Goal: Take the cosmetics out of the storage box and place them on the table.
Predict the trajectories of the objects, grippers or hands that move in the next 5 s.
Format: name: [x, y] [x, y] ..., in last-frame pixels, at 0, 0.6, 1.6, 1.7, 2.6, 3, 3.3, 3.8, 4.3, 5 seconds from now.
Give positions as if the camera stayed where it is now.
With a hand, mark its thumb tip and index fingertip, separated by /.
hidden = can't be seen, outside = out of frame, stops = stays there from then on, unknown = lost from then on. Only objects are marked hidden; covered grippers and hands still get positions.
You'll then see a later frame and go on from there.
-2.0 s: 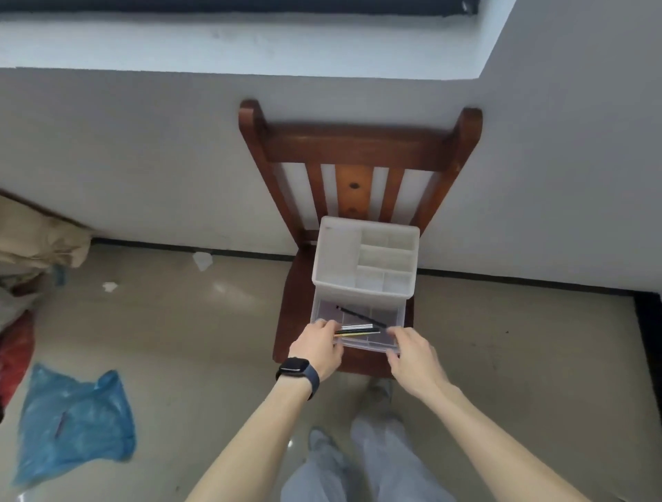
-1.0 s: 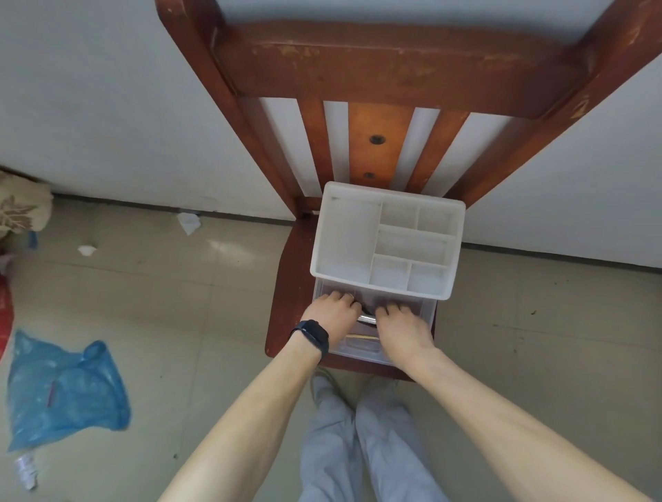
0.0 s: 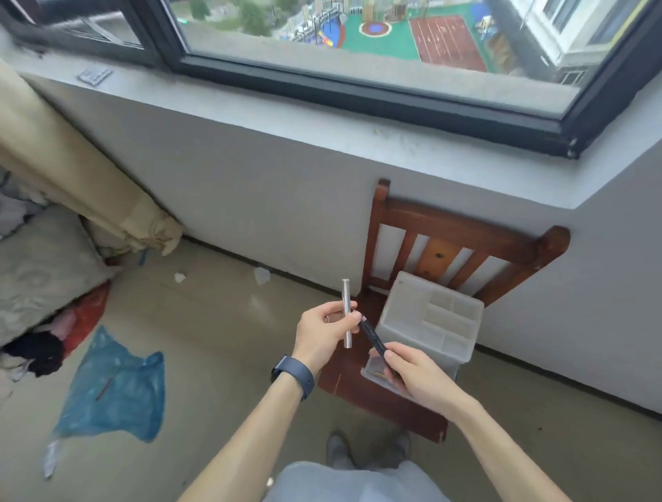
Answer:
silver cosmetic pen: [346, 313] [196, 432] hidden hidden hidden hidden hidden hidden hidden hidden
pair of black makeup pencils: [375, 340] [261, 408] hidden hidden hidden hidden hidden hidden hidden hidden
left hand: [358, 314]/[357, 307] [220, 408]/[219, 406] unknown
right hand: [386, 350]/[370, 356] [265, 413]/[265, 435] unknown

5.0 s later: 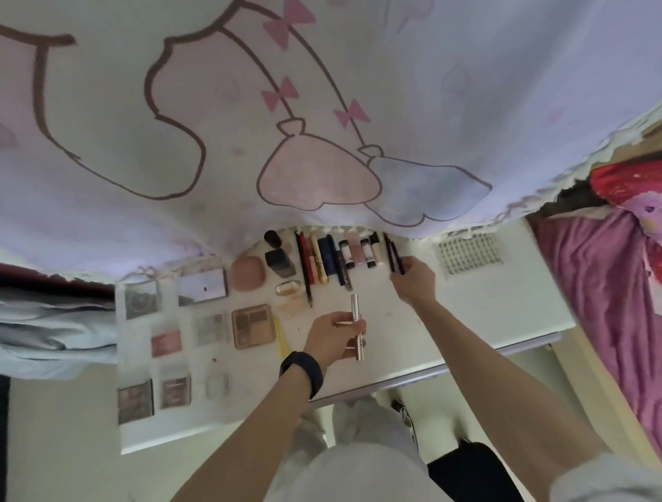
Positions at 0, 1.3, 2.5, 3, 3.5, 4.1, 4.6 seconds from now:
silver cosmetic pen: [357, 326] [401, 259] hidden hidden hidden hidden hidden
left hand: [364, 323]/[360, 320] [355, 350]/[351, 307] [371, 461]/[396, 445] outside unknown
right hand: [397, 276]/[396, 264] [409, 275]/[407, 272] outside outside unknown

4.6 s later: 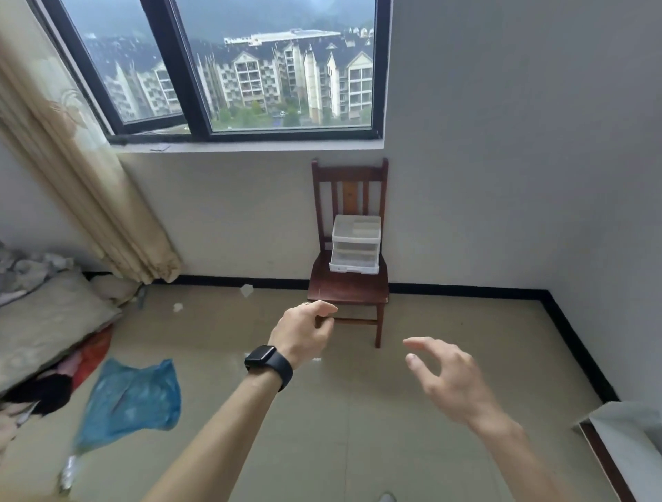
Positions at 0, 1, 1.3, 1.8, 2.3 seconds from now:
left hand: [331, 319]/[338, 310] [346, 253]/[347, 251] [346, 261]/[348, 255] [343, 269]/[345, 269] [344, 272]/[344, 269]
right hand: [409, 357]/[402, 344] [370, 256]/[368, 258] [364, 260]/[364, 268] [361, 268]/[362, 269] [363, 269]/[362, 269]

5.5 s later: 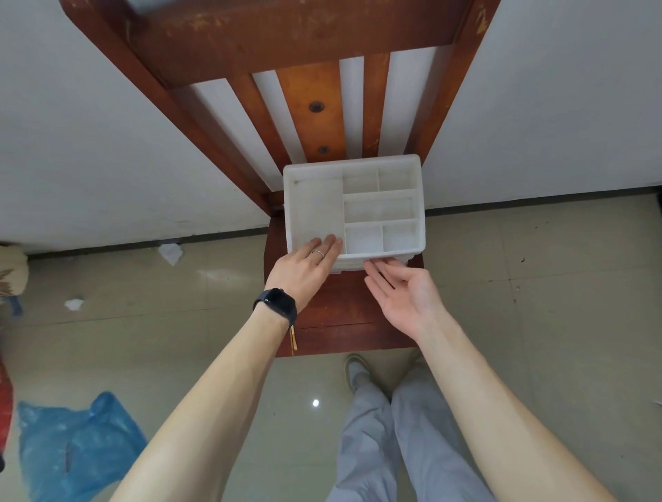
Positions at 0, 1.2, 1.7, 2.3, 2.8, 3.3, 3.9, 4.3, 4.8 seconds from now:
thin yellow makeup brush: [293, 335] [285, 318] [308, 320] [523, 198] hidden hidden hidden hidden hidden
left hand: [306, 274]/[328, 245] [294, 332]/[287, 333] [299, 335]/[300, 338] [325, 282]/[325, 245] outside unknown
right hand: [380, 271]/[377, 257] [348, 335]/[341, 310] [324, 319]/[333, 311] [469, 179]/[451, 196] unknown

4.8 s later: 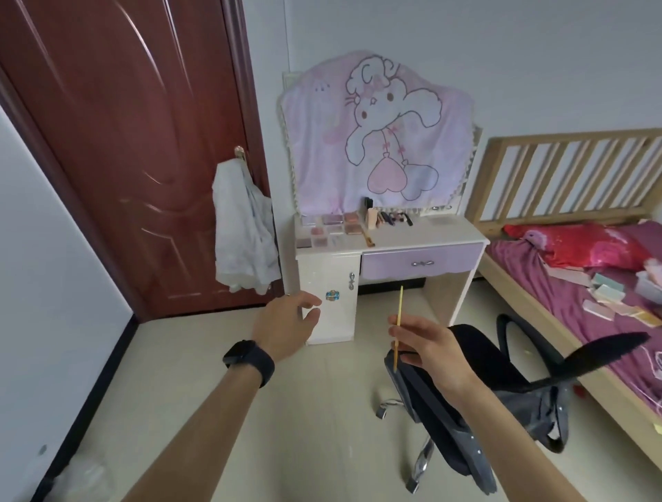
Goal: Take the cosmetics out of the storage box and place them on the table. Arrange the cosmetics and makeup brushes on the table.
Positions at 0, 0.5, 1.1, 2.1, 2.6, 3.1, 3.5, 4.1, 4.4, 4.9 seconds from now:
thin yellow makeup brush: [398, 328] [371, 269] [376, 239] [369, 241] stops
left hand: [316, 309]/[321, 303] [314, 257]/[317, 254] [342, 222]/[344, 222] [363, 233]/[360, 234] [370, 236]/[365, 236] [367, 235]/[364, 233] [366, 228]/[364, 227] [428, 227]/[425, 223] [444, 228]/[441, 220] [444, 229]/[442, 223]
right hand: [394, 331]/[389, 324] [365, 266]/[363, 261] [373, 234]/[375, 233] [372, 233]/[372, 234] [370, 236]/[372, 235] [371, 233]/[372, 232] [384, 234]/[380, 234] [450, 230]/[447, 228] [461, 230]/[462, 226] [462, 230]/[465, 225]

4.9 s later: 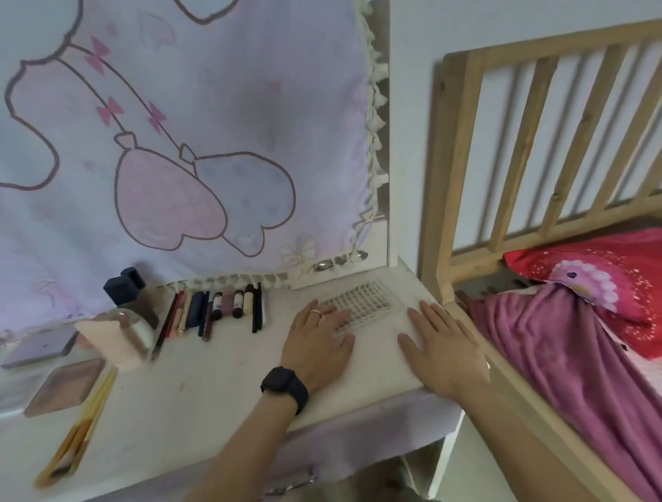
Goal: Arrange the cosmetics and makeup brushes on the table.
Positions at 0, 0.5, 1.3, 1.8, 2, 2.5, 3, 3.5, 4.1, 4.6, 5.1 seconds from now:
silver cosmetic pen: [266, 305] [266, 305] [266, 305] [266, 305] [266, 305] [266, 305] [266, 305] [266, 305] [266, 305] [267, 301] [288, 314]
clear false eyelash case: [359, 304] [361, 319] [370, 325] [366, 331] [361, 327] [371, 316] [374, 308] stops
left hand: [349, 334]/[347, 308] [358, 342]/[355, 316] [337, 320]/[350, 304] [316, 288]/[317, 294] [316, 296]/[319, 301] [331, 276]/[327, 277] [332, 274]/[329, 275] [337, 272]/[332, 273] [248, 359]/[248, 337] [220, 383]/[214, 354] [219, 384]/[215, 358]
right hand: [404, 331]/[413, 302] [392, 332]/[408, 310] [380, 333]/[396, 296] [380, 347]/[402, 303] [378, 345]/[399, 313] [402, 334]/[415, 321] [411, 318]/[420, 305] [412, 318]/[419, 306] [363, 367]/[358, 346] [257, 313]/[276, 318] [299, 325]/[309, 338]

